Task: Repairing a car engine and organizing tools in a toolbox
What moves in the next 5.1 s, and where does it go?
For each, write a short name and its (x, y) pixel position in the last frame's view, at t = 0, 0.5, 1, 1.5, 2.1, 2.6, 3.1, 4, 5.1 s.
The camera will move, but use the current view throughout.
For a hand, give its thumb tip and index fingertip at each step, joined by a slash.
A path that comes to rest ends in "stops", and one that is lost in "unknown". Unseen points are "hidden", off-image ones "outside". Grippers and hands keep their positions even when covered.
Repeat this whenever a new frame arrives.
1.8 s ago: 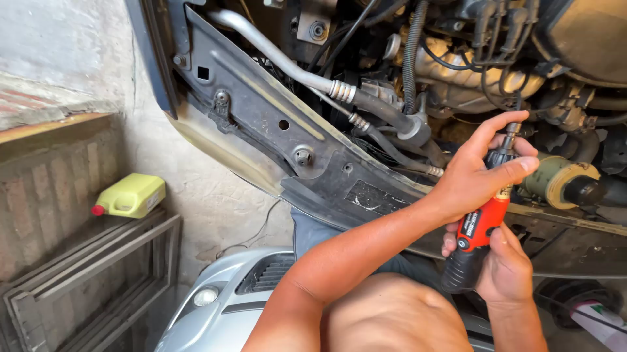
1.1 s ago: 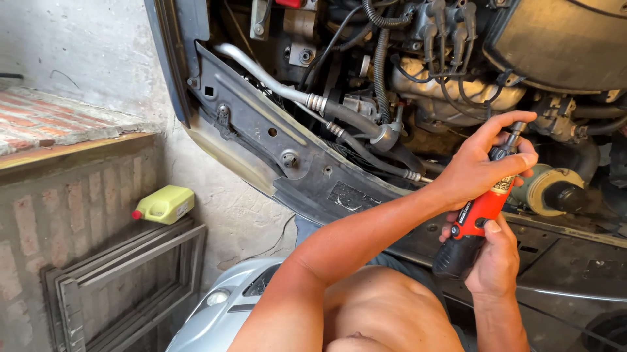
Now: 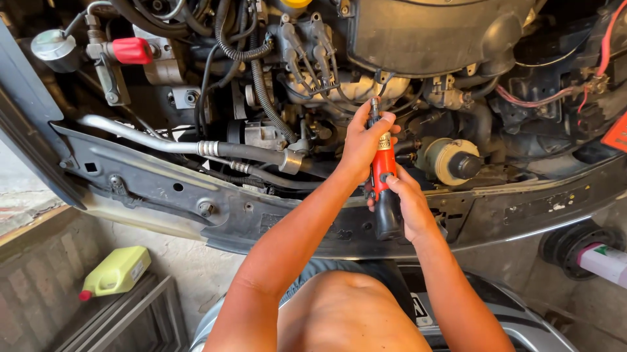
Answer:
red and black cordless screwdriver: (384, 176) (379, 148) (375, 141) stops
left hand: (393, 117)/(380, 101) (376, 100)/(359, 92) (372, 91)/(363, 92) (369, 90)/(362, 92) (369, 86)/(356, 79) stops
right hand: (386, 177)/(379, 160) (385, 145)/(373, 138) (379, 136)/(371, 130) (365, 136)/(361, 140) (355, 136)/(356, 137) (355, 135)/(359, 136) (355, 135)/(362, 132) stops

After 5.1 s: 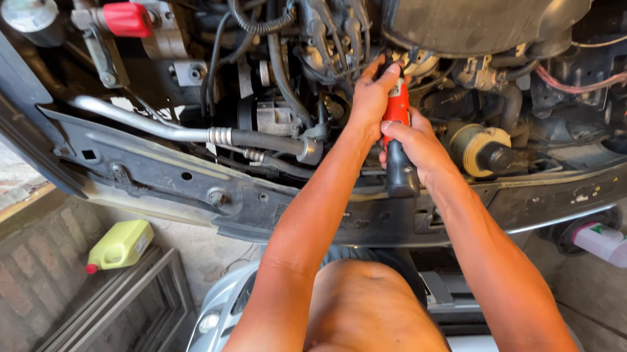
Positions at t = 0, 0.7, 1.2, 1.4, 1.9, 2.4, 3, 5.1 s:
red and black cordless screwdriver: (398, 129) (400, 133) (412, 160) (442, 200) (466, 296) (488, 350) (574, 326) outside
short metal socket bit: hidden hidden (424, 93) (451, 180) (470, 260) (489, 341) outside outside
left hand: (397, 66)/(385, 56) (402, 75)/(388, 63) (429, 120)/(439, 79) (457, 218)/(483, 191) (488, 322)/(501, 305) (480, 346)/(482, 316) (590, 336)/(576, 325) outside
right hand: (383, 127)/(388, 118) (385, 138)/(388, 128) (388, 175)/(401, 151) (394, 201)/(407, 194) (388, 249)/(400, 236) (472, 333)/(494, 330) outside outside

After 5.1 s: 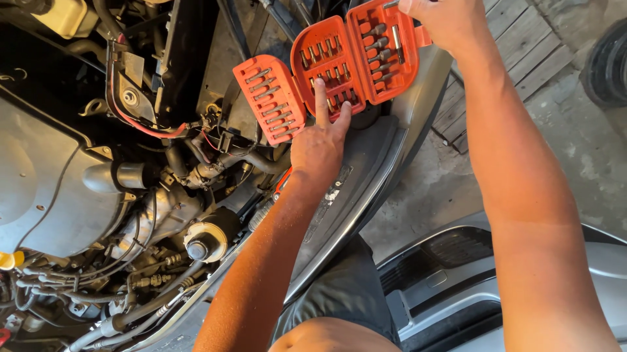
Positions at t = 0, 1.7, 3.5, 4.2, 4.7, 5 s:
red and black cordless screwdriver: (278, 188) (278, 188) (278, 188) (278, 188) (294, 199) (349, 279)
long silver bit holder: (398, 44) (398, 44) (410, 21) (436, 41) (307, 210) (246, 290)
left hand: (319, 141)/(346, 105) (328, 141)/(351, 103) (316, 144)/(349, 102) (322, 145)/(348, 103) (394, 146)/(389, 143) (377, 208)/(370, 198)

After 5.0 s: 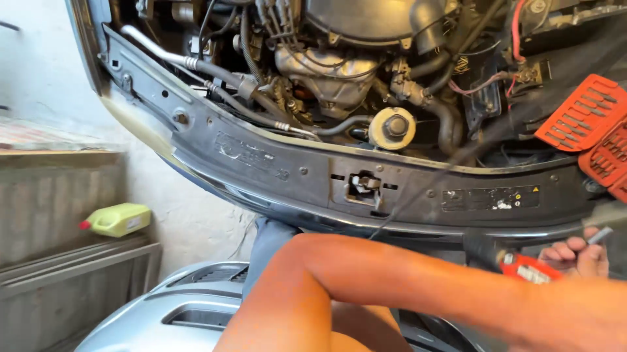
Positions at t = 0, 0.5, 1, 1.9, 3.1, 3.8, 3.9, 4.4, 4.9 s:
red and black cordless screwdriver: (524, 269) (190, 183) (217, 159) (211, 144) (226, 184) (235, 203) (239, 207) (239, 212) (248, 216)
long silver bit holder: (492, 197) (329, 188) (323, 69) (323, 58) outside outside outside outside outside
left hand: (562, 251)/(569, 241) (249, 192)/(264, 171) (251, 140)/(253, 136) (252, 135)/(252, 133) (251, 157)/(252, 153) (260, 193)/(262, 190) (265, 191)/(265, 188) (269, 191)/(267, 189) (274, 184)/(275, 180)

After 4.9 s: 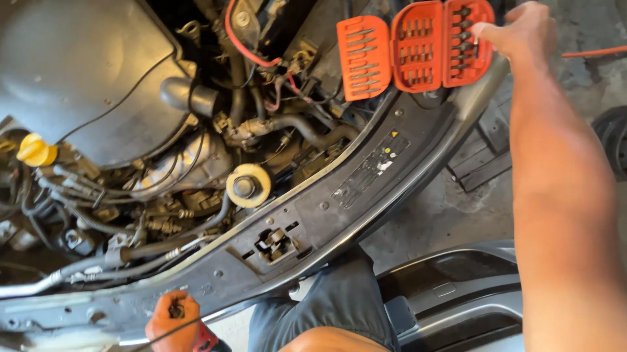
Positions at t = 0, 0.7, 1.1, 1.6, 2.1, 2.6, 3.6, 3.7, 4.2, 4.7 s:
red and black cordless screwdriver: (198, 334) outside outside outside outside outside outside outside outside outside
left hand: (185, 301)/(184, 296) outside outside outside outside outside outside outside outside outside
right hand: (473, 28)/(509, 21) outside/(154, 337) outside outside outside outside outside outside outside outside

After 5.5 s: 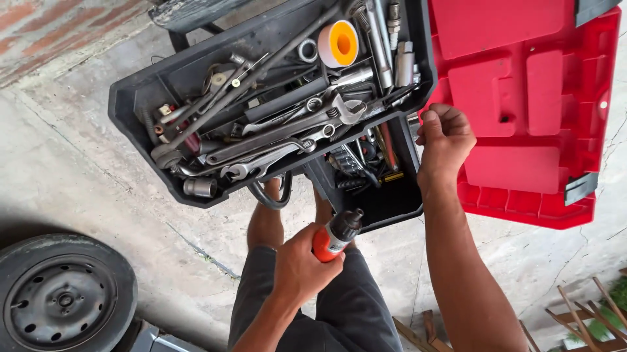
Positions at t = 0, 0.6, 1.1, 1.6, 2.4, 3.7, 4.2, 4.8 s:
red and black cordless screwdriver: (333, 238) (332, 241) (329, 243) (320, 239) (302, 246) (272, 253) stops
large adjustable wrench: (289, 130) (289, 130) (289, 130) (289, 130) (280, 128) (326, 67) (339, 63) (339, 63)
thin L-shaped metal wrench: (260, 156) (260, 156) (260, 156) (260, 156) (260, 156) (260, 156) (247, 151) (324, 25)
left hand: (339, 254)/(325, 244) (334, 256)/(320, 252) (331, 259)/(321, 250) (324, 257)/(312, 249) (302, 263)/(293, 253) (271, 272)/(263, 264) (265, 273)/(261, 265) (266, 280)/(262, 255)
right hand: (429, 112)/(432, 109) (414, 75)/(426, 71) (401, 68)/(431, 69) (448, 47)/(449, 52) (306, 115)/(297, 108) (312, 89)/(310, 87) (268, 148)/(260, 139) (357, 31)/(344, 29)

